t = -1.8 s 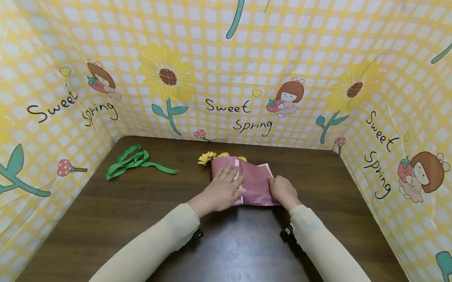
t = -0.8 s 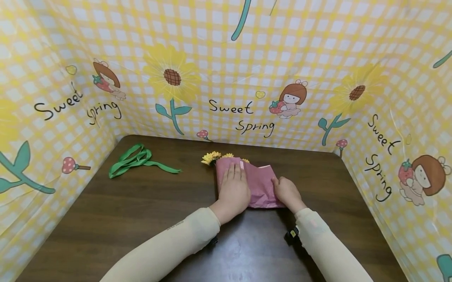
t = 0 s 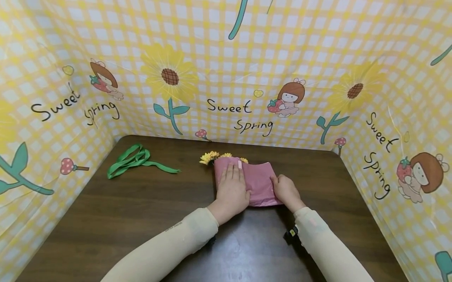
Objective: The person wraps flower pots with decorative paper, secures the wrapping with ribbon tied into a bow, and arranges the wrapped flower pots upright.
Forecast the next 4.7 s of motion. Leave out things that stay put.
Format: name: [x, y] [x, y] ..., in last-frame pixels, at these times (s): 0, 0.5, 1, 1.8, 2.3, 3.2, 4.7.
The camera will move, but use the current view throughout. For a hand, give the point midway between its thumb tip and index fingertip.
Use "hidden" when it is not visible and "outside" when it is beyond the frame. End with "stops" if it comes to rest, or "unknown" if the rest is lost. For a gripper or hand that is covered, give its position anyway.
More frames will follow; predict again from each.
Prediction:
right hand: [265, 180] [266, 179] [266, 174] [261, 169] [267, 178] stops

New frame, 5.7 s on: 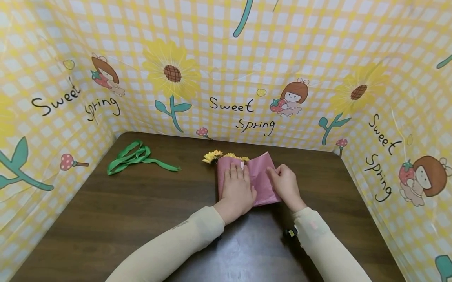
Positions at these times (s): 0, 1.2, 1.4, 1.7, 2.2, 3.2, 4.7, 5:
pink wrapping paper: [247, 181] [246, 182] [248, 183] [247, 183] [246, 183] [243, 185] [239, 185] [238, 185]
left hand: [243, 176] [237, 175] [240, 177] [241, 179] [242, 179] [238, 182] [228, 169] [227, 165]
right hand: [263, 171] [257, 165] [256, 166] [258, 167] [249, 167] [238, 173] [228, 173] [231, 178]

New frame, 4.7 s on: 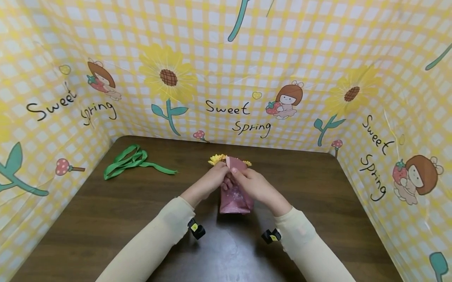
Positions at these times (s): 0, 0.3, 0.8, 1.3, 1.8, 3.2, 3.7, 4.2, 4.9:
left hand: [225, 171] [224, 167] [221, 166] [227, 181] [227, 181] [230, 188] [232, 193] stops
right hand: [225, 175] [227, 180] [220, 186] [225, 192] [237, 201] [247, 215] [252, 214] [251, 216] [243, 208]

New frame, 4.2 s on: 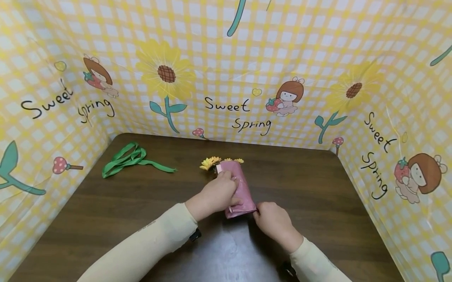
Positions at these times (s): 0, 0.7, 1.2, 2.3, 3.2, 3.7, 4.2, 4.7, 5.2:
left hand: [232, 193] [231, 191] [229, 190] [229, 189] [228, 193] [226, 195] [223, 196] stops
right hand: [250, 214] [243, 207] [231, 208] [222, 210] [231, 201] stops

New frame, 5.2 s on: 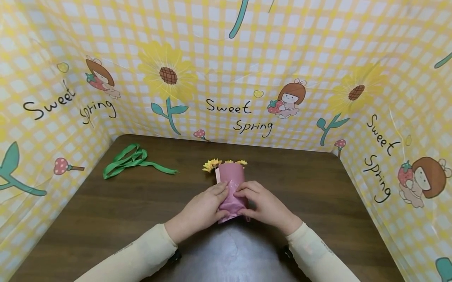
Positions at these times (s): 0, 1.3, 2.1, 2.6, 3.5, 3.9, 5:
pink wrapping paper: [232, 191] [233, 191] [233, 192] [230, 203] [227, 203] stops
bunch of yellow flowers: [223, 164] [225, 164] [226, 165] [224, 174] stops
left hand: [222, 199] [223, 196] [221, 195] [219, 210] [217, 215] [214, 206] [162, 165]
right hand: [229, 203] [228, 198] [233, 191] [231, 203] [221, 220] stops

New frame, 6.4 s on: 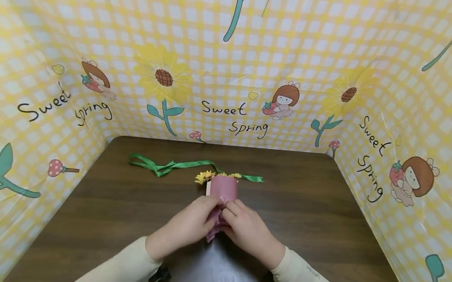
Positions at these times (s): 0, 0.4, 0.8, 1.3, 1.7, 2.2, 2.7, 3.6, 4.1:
green ribbon: [187, 164] [187, 164] [187, 164] [187, 164] [210, 170] [219, 166] stops
left hand: [215, 208] [214, 214] [213, 217] [211, 219] [212, 219] [211, 219] [214, 216] [211, 210] [208, 207]
right hand: [214, 221] [214, 220] [235, 184] [250, 169] [285, 153] [288, 179] [235, 190] [223, 221] [221, 211]

